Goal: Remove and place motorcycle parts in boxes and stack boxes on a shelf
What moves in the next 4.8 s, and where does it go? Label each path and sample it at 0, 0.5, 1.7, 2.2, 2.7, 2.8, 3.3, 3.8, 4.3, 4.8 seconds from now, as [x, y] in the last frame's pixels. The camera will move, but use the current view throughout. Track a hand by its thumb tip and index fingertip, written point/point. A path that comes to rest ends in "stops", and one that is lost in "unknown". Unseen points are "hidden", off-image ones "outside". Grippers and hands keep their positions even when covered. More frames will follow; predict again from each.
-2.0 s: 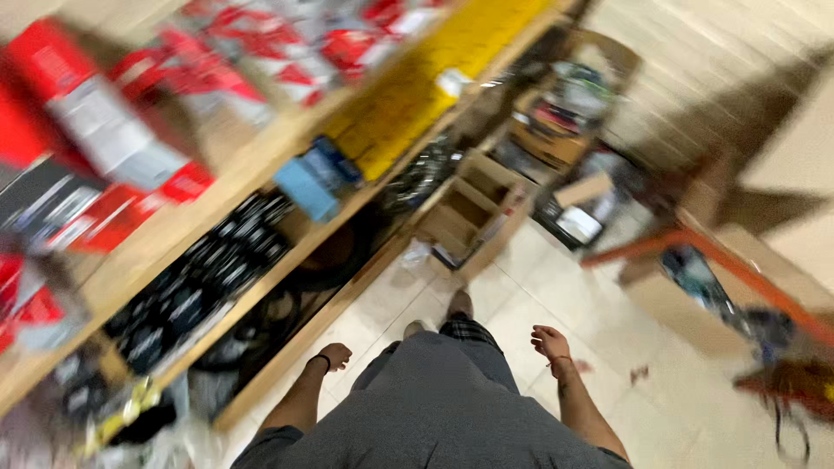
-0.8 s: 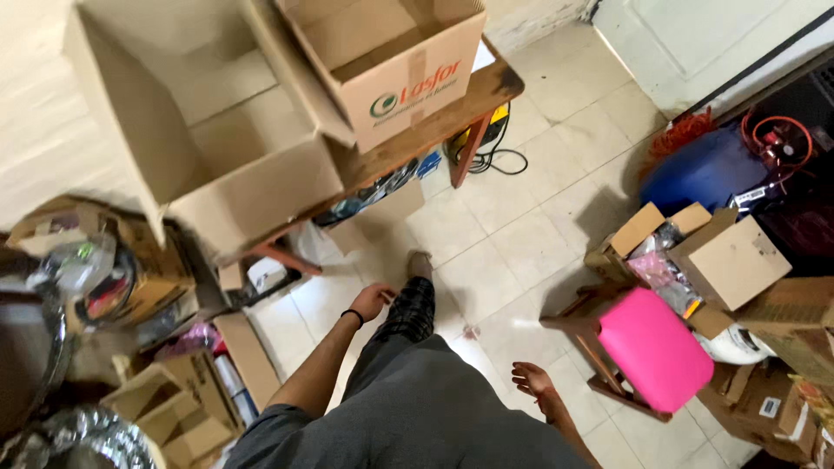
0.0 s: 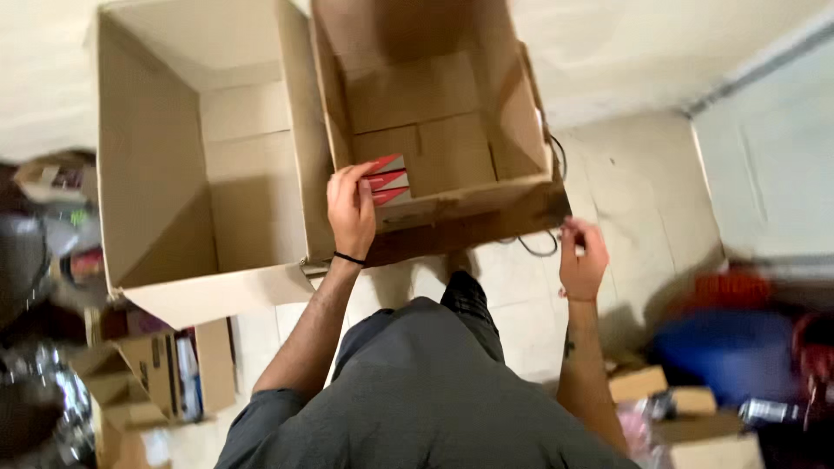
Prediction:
red and grey Catimoto part box: [386, 164] [386, 164] [392, 135] [393, 120] [377, 160] [365, 175] [299, 299] [244, 433] outside outside
left hand: [366, 181]/[374, 165] [341, 176]/[328, 159] [342, 178]/[338, 161] [339, 173]/[334, 157] [377, 183]/[332, 167] [359, 203]/[319, 192] [293, 349]/[275, 341] outside outside outside
right hand: [569, 229]/[568, 234] [445, 103]/[438, 104] [396, 131]/[386, 126] [416, 84]/[400, 93] [400, 125]/[385, 145] [388, 134]/[375, 159] [306, 238]/[321, 267] [260, 384]/[241, 378] outside outside

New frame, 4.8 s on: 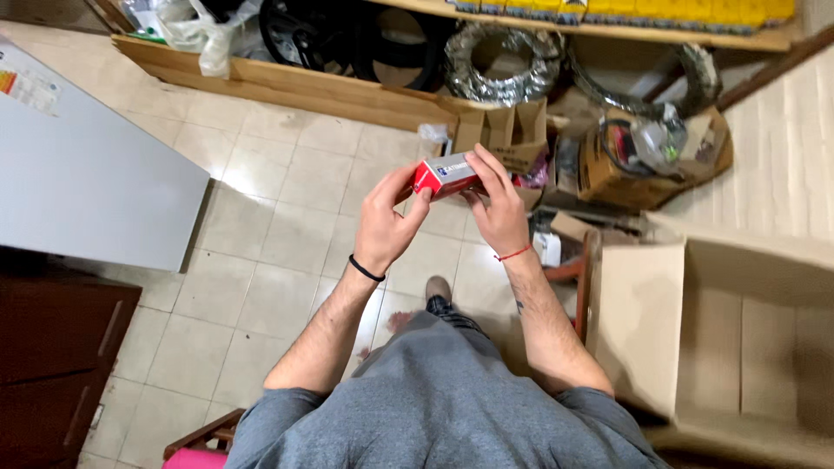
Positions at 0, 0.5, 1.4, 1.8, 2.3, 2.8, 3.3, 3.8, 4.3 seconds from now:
red and grey Catimoto part box: [447, 175] [457, 97] [396, 2] outside outside outside outside outside outside
left hand: [431, 189]/[423, 159] [436, 113]/[445, 74] outside outside outside outside outside outside outside
right hand: [461, 187]/[466, 155] [472, 115]/[468, 80] [408, 40]/[414, 5] [382, 24]/outside [390, 6]/outside outside outside outside outside

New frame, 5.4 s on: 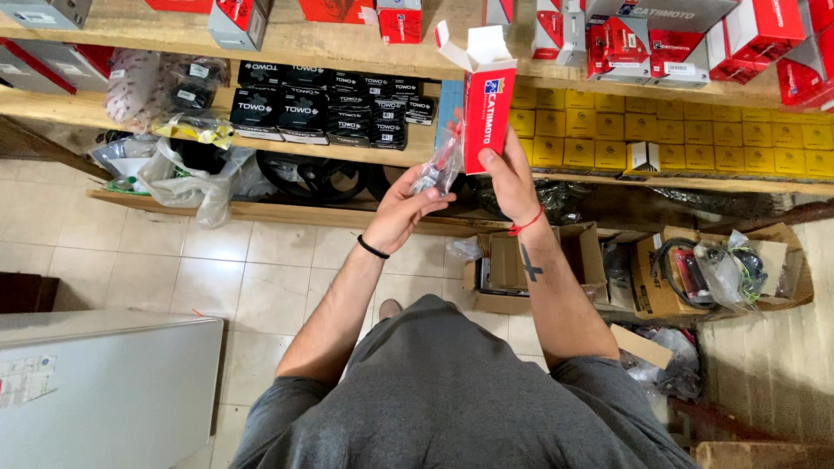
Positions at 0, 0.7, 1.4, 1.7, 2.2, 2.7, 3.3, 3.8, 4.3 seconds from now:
red and grey Catimoto part box: [487, 115] [493, 115] [491, 115] [500, 112] [521, 123] [502, 150] [486, 147] [475, 139] [477, 146]
metal and red motorcycle part in clear plastic bag: [438, 169] [438, 167] [438, 167] [441, 158] [414, 138] [415, 129] [388, 126] [415, 150] [422, 164]
left hand: [430, 186]/[434, 162] [436, 174]/[443, 177] [450, 200]/[428, 159] [436, 187]/[421, 154] [401, 173]/[385, 141] [399, 169]/[383, 135] [412, 160]/[407, 147] [434, 179]/[422, 154] [408, 173]/[408, 166]
right hand: [481, 150]/[480, 105] [494, 149]/[481, 122] [487, 145]/[479, 135] [496, 139]/[488, 130] [513, 155]/[523, 124] [498, 177]/[515, 145] [492, 177]/[465, 160] [481, 169]/[462, 152] [479, 176]/[472, 160]

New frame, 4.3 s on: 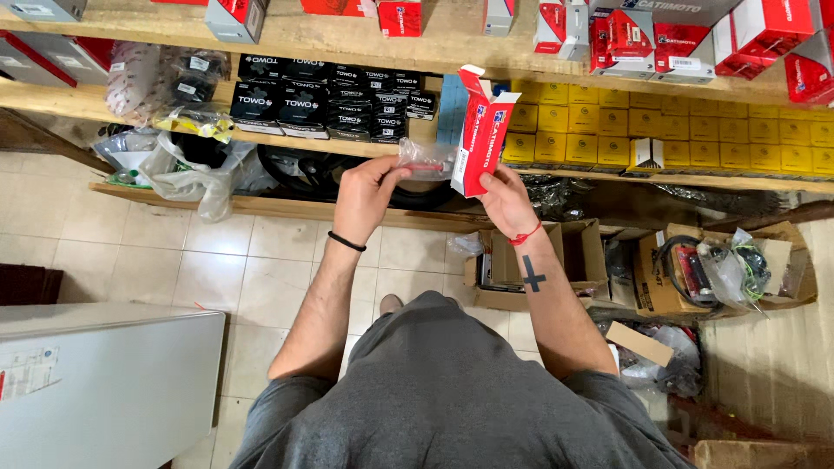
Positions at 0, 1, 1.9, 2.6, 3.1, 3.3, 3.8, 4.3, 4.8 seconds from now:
red and grey Catimoto part box: [481, 143] [479, 167] [457, 179] [452, 179] [471, 185] [471, 185] [470, 185] [469, 188] [459, 180]
left hand: [411, 171]/[410, 164] [396, 154]/[396, 148] [422, 176]/[425, 161] [435, 185]/[433, 174] [427, 177]/[434, 155] [433, 179]/[444, 155] [434, 184]/[440, 153] [447, 197]/[452, 155] [443, 179]/[446, 136]
right hand: [483, 174]/[475, 158] [481, 179]/[487, 147] [462, 198]/[462, 160] [460, 200]/[462, 159] [490, 193]/[478, 168] [487, 194]/[477, 169] [490, 191]/[479, 168] [491, 192]/[482, 173] [488, 191]/[472, 176]

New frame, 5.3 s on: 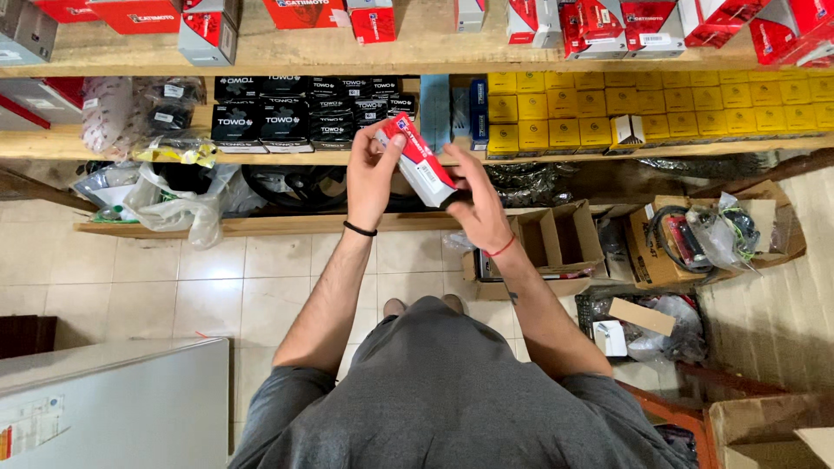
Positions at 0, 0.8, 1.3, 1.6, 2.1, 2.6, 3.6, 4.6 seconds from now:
red and grey Catimoto part box: [418, 160] [463, 100] [492, 10] outside outside outside outside hidden
left hand: [404, 140]/[392, 122] [358, 287]/[356, 276] [354, 268]/[361, 271] [367, 205]/[373, 202] [354, 233]/[367, 223] [373, 192]/[375, 197] [364, 224]/[363, 226] [519, 415]/[516, 409]
right hand: [463, 196]/[454, 142] [474, 134]/[484, 106] [487, 30]/outside outside outside outside [449, 342]/[457, 341] outside

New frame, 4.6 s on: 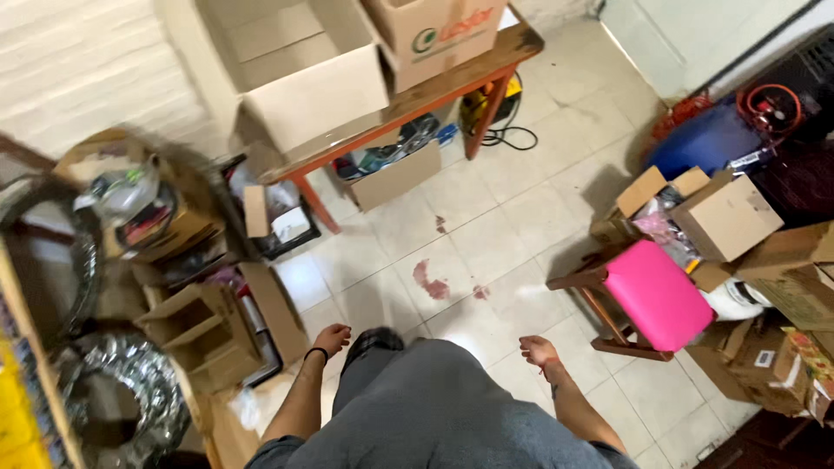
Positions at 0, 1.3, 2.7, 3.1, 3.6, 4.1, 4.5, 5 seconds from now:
red and grey Catimoto part box: hidden outside [401, 32] [397, 25] outside outside outside outside
left hand: [356, 323]/[356, 322] [456, 36]/[458, 22] outside outside outside outside outside outside
right hand: [516, 338]/[519, 336] [583, 50]/[581, 50] [417, 39]/[398, 41] [408, 28]/[397, 33] outside outside outside outside

